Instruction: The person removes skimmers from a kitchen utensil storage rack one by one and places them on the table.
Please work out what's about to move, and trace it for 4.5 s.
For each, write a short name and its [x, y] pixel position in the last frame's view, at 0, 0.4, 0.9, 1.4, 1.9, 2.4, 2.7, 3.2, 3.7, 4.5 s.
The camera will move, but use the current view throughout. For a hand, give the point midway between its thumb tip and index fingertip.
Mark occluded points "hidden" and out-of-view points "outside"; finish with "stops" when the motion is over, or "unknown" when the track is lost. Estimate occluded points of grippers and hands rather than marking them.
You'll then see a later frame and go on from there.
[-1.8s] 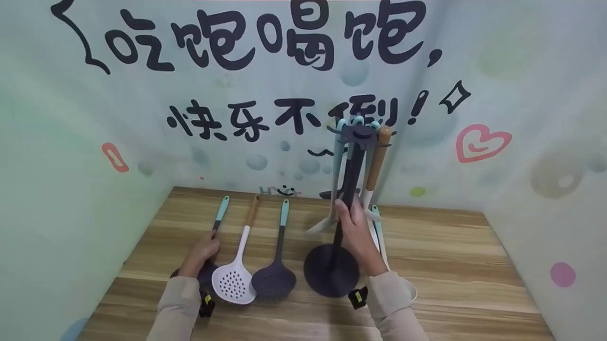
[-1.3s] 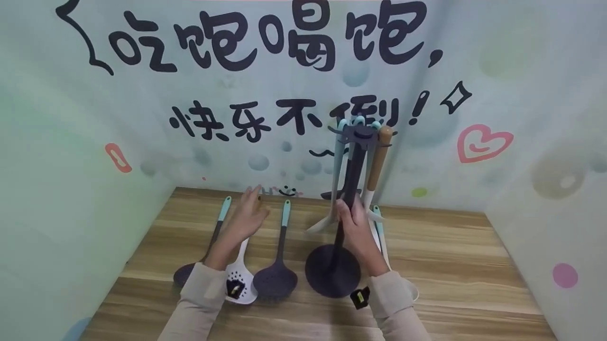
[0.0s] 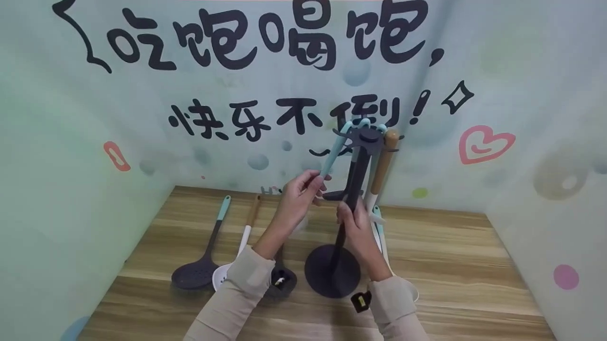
cream skimmer with teal handle: [318, 184] [320, 182] [318, 182] [301, 181] [250, 187] [193, 204] [167, 208] [159, 218] [166, 225] hidden
left hand: [325, 172] [328, 172] [325, 169] [308, 165] [256, 167] [203, 172] [174, 176] [160, 192] [171, 201] unknown

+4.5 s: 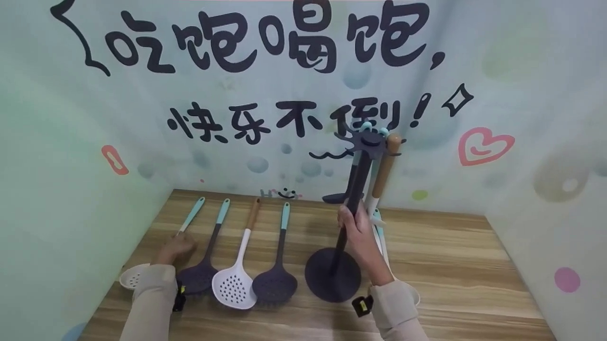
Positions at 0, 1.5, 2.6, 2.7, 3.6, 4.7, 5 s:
white skimmer with wooden handle: [374, 200] [374, 200] [374, 200] [374, 200] [374, 200] [368, 214] [369, 216]
right hand: [340, 201] [339, 202] [344, 194] [346, 192] [353, 240] [363, 223] [362, 226]

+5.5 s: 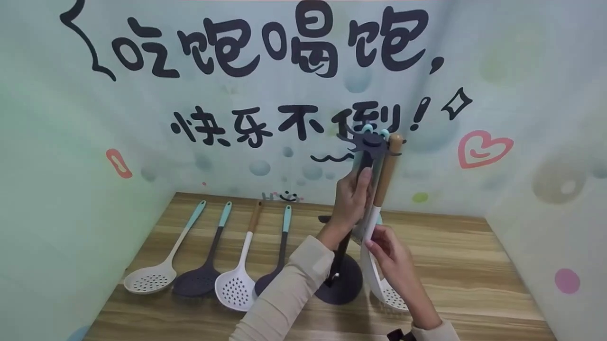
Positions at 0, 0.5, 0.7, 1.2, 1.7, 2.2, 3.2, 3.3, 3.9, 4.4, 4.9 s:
white skimmer with wooden handle: [373, 219] [382, 222] [391, 225] [431, 235] [438, 252] [431, 259] [419, 266] stops
right hand: [365, 229] [372, 233] [383, 235] [427, 235] [436, 250] [430, 255] [418, 258] [418, 257] [391, 217] [372, 204] [370, 212]

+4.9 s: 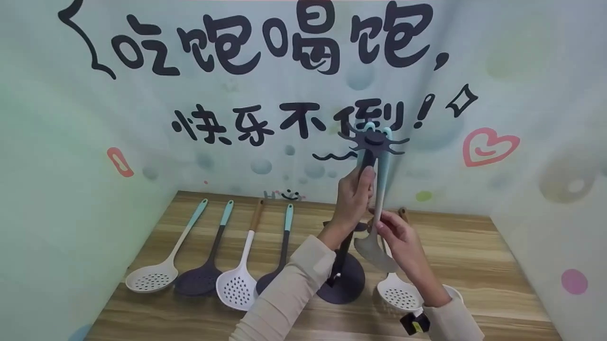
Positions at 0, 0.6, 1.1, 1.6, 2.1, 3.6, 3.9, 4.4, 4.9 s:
cream skimmer with teal handle: [379, 203] [384, 202] [390, 200] [410, 199] [448, 205] [461, 261] [454, 265] stops
right hand: [372, 211] [377, 211] [384, 209] [404, 205] [439, 210] [461, 259] [451, 262] stops

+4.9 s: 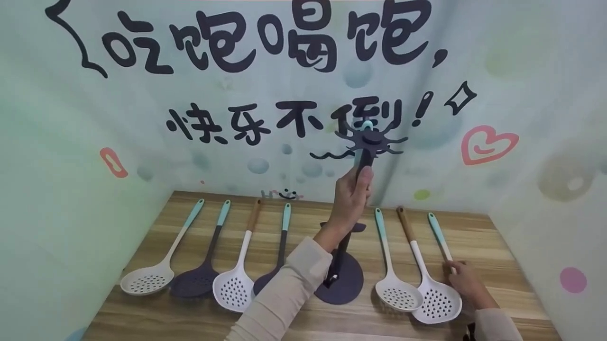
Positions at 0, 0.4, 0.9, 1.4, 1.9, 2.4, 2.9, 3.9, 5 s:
dark gray skimmer with teal handle: [354, 182] [354, 182] [354, 182] [354, 182] [354, 182] [357, 185] [367, 188] [395, 183] [499, 230]
right hand: [446, 261] [439, 241] [402, 212] [364, 203] [352, 202] [354, 201] [366, 201] [393, 195] [494, 230]

